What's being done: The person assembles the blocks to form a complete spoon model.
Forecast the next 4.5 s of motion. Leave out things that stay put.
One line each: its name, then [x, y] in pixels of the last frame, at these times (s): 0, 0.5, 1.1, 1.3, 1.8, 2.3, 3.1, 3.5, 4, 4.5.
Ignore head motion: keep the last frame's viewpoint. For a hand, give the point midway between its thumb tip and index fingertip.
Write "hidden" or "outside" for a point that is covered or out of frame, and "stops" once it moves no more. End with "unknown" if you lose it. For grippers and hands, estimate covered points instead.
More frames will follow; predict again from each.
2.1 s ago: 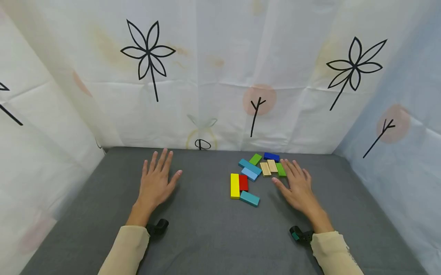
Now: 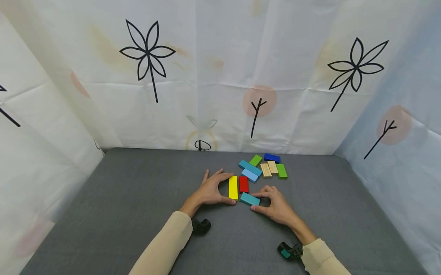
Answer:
long yellow block: [233, 188] [217, 193] [214, 201] stops
short teal block: [250, 199] [250, 199] [250, 199] [250, 199] [250, 199] [250, 199] [250, 200] [251, 199] [248, 192] [227, 180]
left hand: [233, 189] [217, 195] [214, 202] [214, 203] [216, 202] [217, 201] stops

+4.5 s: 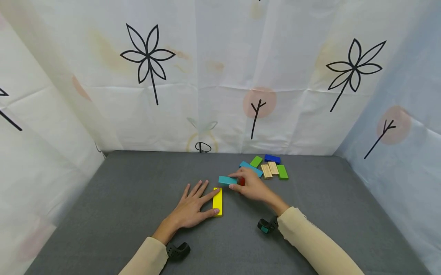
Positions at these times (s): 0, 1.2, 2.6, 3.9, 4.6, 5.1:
short teal block: [228, 181] [218, 183] stops
red block: [243, 183] hidden [246, 189] [220, 219] [217, 223] [218, 223]
right hand: [228, 183] [219, 185] [243, 190] [216, 220] [213, 225] [212, 226]

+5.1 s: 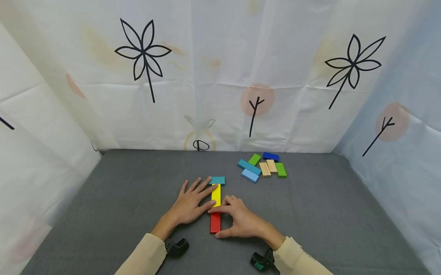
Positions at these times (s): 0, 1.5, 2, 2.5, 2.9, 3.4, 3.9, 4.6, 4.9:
light blue block: [250, 176] [250, 176] [250, 177] [249, 177] [244, 183] [241, 188] stops
right hand: [210, 225] [247, 185] [249, 182] [250, 180] [245, 185] [242, 191] [243, 191] [239, 189] [238, 189]

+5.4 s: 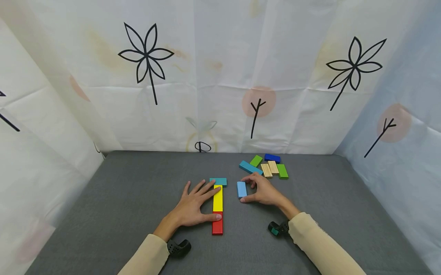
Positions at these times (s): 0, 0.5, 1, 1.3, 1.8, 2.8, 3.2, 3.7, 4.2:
light blue block: [242, 189] [242, 192] [231, 215] [223, 230] [219, 236] [217, 246] stops
right hand: [240, 191] [239, 194] [227, 216] [219, 230] [215, 237] [213, 247] [211, 249] stops

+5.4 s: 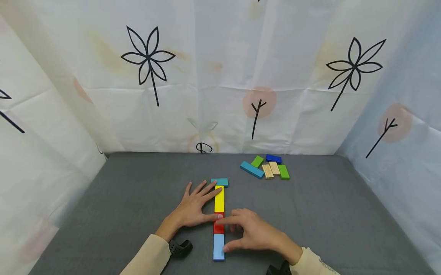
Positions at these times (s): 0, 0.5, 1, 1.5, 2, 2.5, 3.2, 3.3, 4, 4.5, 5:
long teal block: [252, 170] [252, 170] [252, 170] [252, 170] [237, 172] [221, 173] stops
right hand: [218, 235] [248, 178] [254, 173] [254, 173] [241, 173] [225, 174] [223, 174] [224, 175] [223, 175] [223, 175] [241, 163]

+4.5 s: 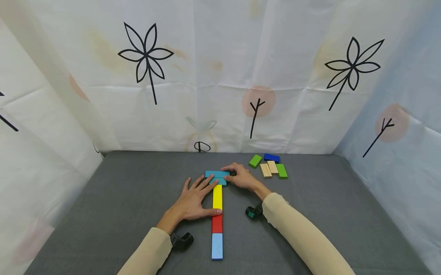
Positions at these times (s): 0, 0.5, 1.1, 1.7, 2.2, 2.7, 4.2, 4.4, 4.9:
green block: [255, 161] [255, 161] [256, 160] [232, 159] [213, 161] [207, 164] stops
right hand: [222, 175] [239, 162] [255, 160] [230, 160] [211, 161] [206, 163] [212, 159] [220, 159] [252, 163]

